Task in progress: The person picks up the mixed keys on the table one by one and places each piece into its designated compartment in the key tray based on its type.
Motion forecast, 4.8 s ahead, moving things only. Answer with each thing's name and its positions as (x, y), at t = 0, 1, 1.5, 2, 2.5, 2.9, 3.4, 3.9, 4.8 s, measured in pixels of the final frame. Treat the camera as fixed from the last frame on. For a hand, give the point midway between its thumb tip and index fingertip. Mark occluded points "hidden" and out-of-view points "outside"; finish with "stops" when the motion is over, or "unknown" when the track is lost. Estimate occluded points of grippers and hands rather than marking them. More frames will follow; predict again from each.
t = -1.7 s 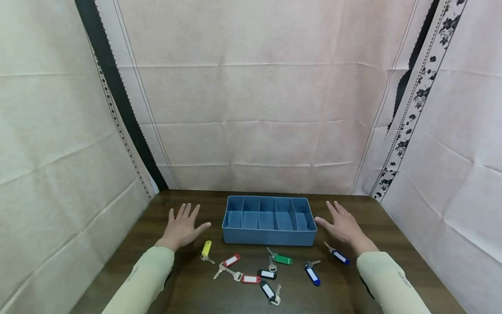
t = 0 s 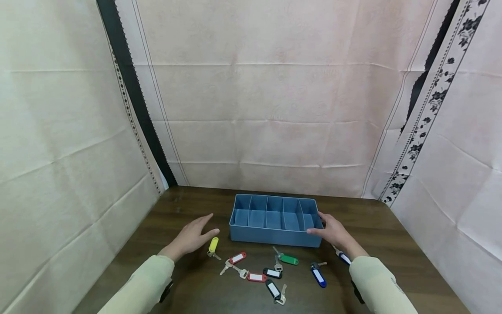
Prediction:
key with yellow tag: (213, 247) (213, 247) (214, 246) (214, 245) (216, 240) (216, 224) (225, 216) (236, 207) (242, 204)
left hand: (214, 222) (208, 247) (207, 250) (207, 249) (210, 234) (213, 218) (222, 207) (233, 197) (240, 195)

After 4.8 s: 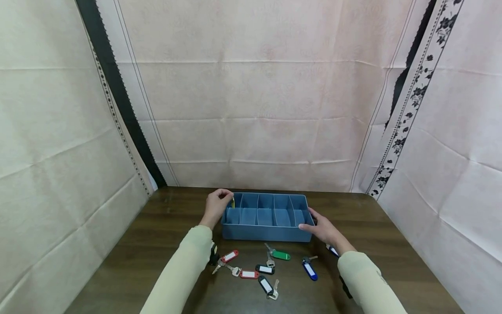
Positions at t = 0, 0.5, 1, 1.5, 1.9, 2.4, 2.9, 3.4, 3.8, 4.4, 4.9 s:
key with yellow tag: (233, 202) (234, 220) stops
left hand: (231, 194) (227, 193) (223, 193) (222, 195) (218, 199) (214, 204) (213, 214) (215, 230) (218, 240) (222, 249) (224, 254)

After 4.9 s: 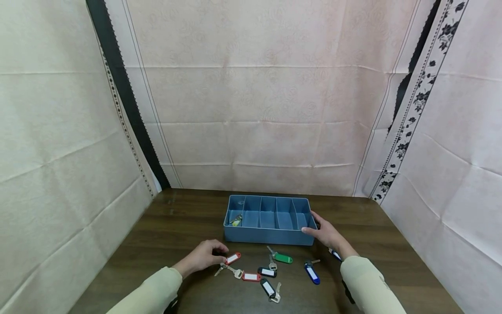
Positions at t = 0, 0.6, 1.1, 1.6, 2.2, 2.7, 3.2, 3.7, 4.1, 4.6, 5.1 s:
key with red tag: (231, 259) (232, 259) (231, 259) (231, 255) (229, 253) (227, 250) (227, 247) (230, 240) (233, 234) (238, 226) (242, 215)
left hand: (226, 256) (226, 260) (225, 262) (225, 256) (225, 247) (224, 242) (225, 238) (228, 232) (231, 227) (235, 219) (239, 207)

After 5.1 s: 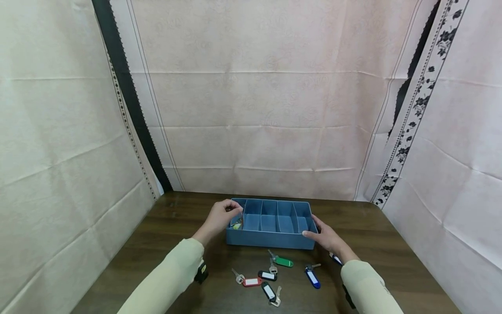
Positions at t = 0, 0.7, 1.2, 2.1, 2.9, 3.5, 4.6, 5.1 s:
key with red tag: (243, 217) (249, 205) (250, 204) (252, 221) stops
left hand: (240, 210) (247, 198) (248, 195) (250, 197) (250, 197) (250, 197) (250, 205) (250, 214)

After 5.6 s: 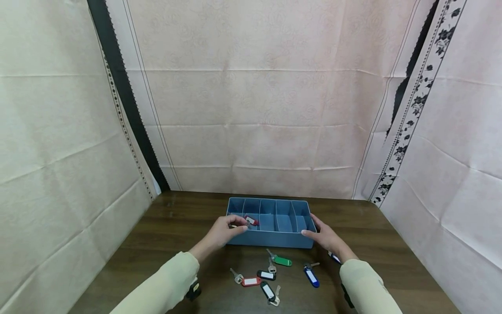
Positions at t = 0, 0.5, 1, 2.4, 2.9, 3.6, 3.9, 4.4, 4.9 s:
key with red tag: (250, 282) (250, 282) (250, 282) (250, 282) (250, 280) (240, 263) (240, 251) (244, 234) (248, 220)
left hand: (245, 226) (242, 245) (241, 263) (240, 281) (240, 278) (239, 255) (238, 244) (243, 227) (246, 213)

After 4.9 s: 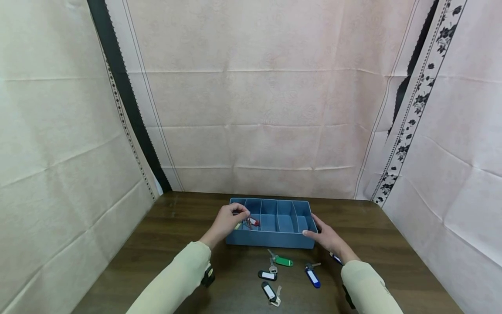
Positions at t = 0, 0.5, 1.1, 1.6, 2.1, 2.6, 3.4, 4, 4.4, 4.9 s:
key with red tag: (249, 221) (249, 209) (251, 209) (251, 226) stops
left hand: (246, 213) (247, 201) (250, 200) (251, 200) (250, 200) (253, 202) (258, 211) (257, 222) (259, 237) (262, 258)

